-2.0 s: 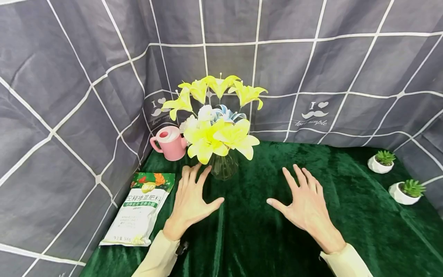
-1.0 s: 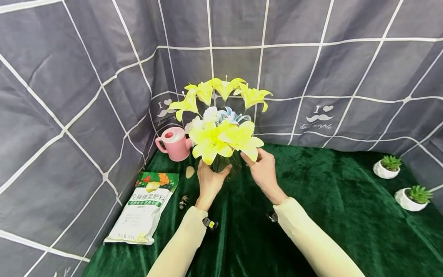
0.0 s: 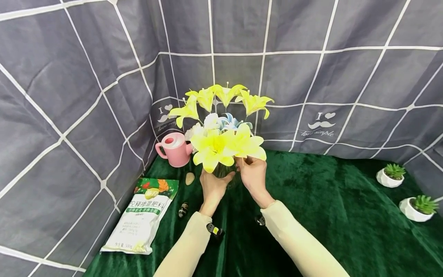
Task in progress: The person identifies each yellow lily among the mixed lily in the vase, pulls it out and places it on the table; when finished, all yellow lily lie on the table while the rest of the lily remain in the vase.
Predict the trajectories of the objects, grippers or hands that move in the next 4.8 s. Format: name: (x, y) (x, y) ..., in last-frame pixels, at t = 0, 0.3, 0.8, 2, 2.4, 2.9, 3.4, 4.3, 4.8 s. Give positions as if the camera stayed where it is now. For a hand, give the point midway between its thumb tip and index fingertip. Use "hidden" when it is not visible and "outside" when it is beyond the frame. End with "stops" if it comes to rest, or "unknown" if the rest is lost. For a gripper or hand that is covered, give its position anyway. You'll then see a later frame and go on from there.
yellow lily with short stem: (246, 144) (247, 141) (247, 143) (263, 131) (286, 132) (339, 135) (375, 143) (358, 161) (356, 165)
right hand: (238, 156) (239, 155) (238, 158) (249, 143) (268, 140) (315, 144) (360, 157) (360, 175) (359, 179)

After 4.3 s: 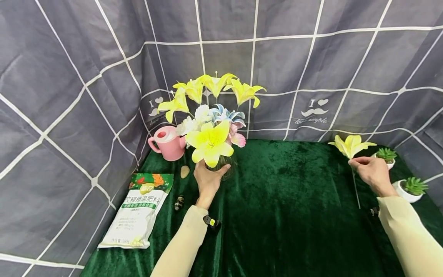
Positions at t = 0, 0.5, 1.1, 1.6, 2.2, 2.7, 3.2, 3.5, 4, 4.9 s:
yellow lily with short stem: (350, 148) (349, 151) (346, 152) (341, 153) stops
right hand: (353, 162) (351, 165) (350, 166) (341, 157) (262, 161) (220, 159) (218, 154) (217, 150) (215, 153) (218, 151)

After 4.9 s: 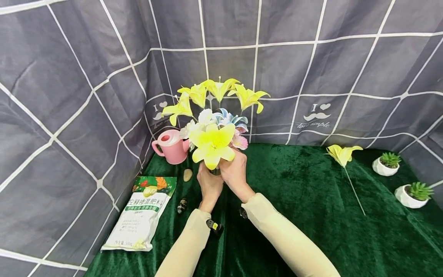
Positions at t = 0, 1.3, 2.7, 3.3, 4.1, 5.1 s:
yellow lily with short stem: (213, 145) (236, 138) (376, 132) (375, 150) (356, 156) (359, 154)
right hand: (221, 154) (232, 151) (359, 149) (370, 165) (354, 171) (343, 162)

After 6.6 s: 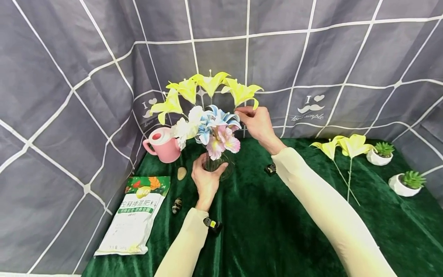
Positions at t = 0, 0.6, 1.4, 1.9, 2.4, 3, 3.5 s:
yellow lily with long stem: (241, 93) (241, 93) (245, 90) (253, 84) (265, 79) (277, 73) (290, 70)
right hand: (237, 111) (235, 113) (236, 111) (242, 106) (251, 102) (260, 97) (270, 93)

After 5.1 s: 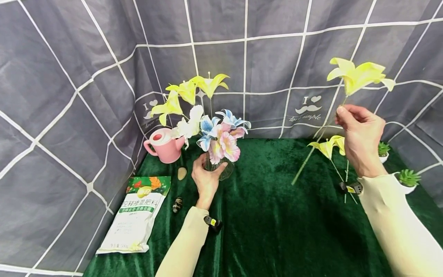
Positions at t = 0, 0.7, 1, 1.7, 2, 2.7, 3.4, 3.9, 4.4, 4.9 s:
yellow lily with long stem: (356, 78) (306, 121) (301, 133) (301, 141) (302, 140) (299, 136) stops
right hand: (340, 107) (312, 143) (307, 151) (307, 158) (308, 157) (307, 136) (245, 103) (216, 102) (212, 108) (216, 106)

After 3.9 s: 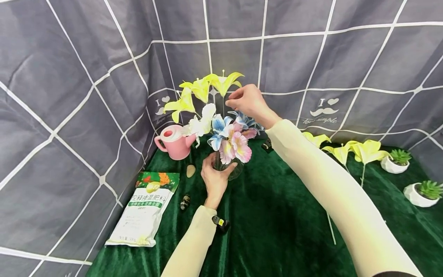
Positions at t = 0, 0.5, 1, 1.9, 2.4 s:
yellow lily with long stem: (224, 84) (222, 84) (228, 81) (264, 65) (294, 59)
right hand: (229, 101) (224, 107) (228, 105) (252, 90) (272, 82)

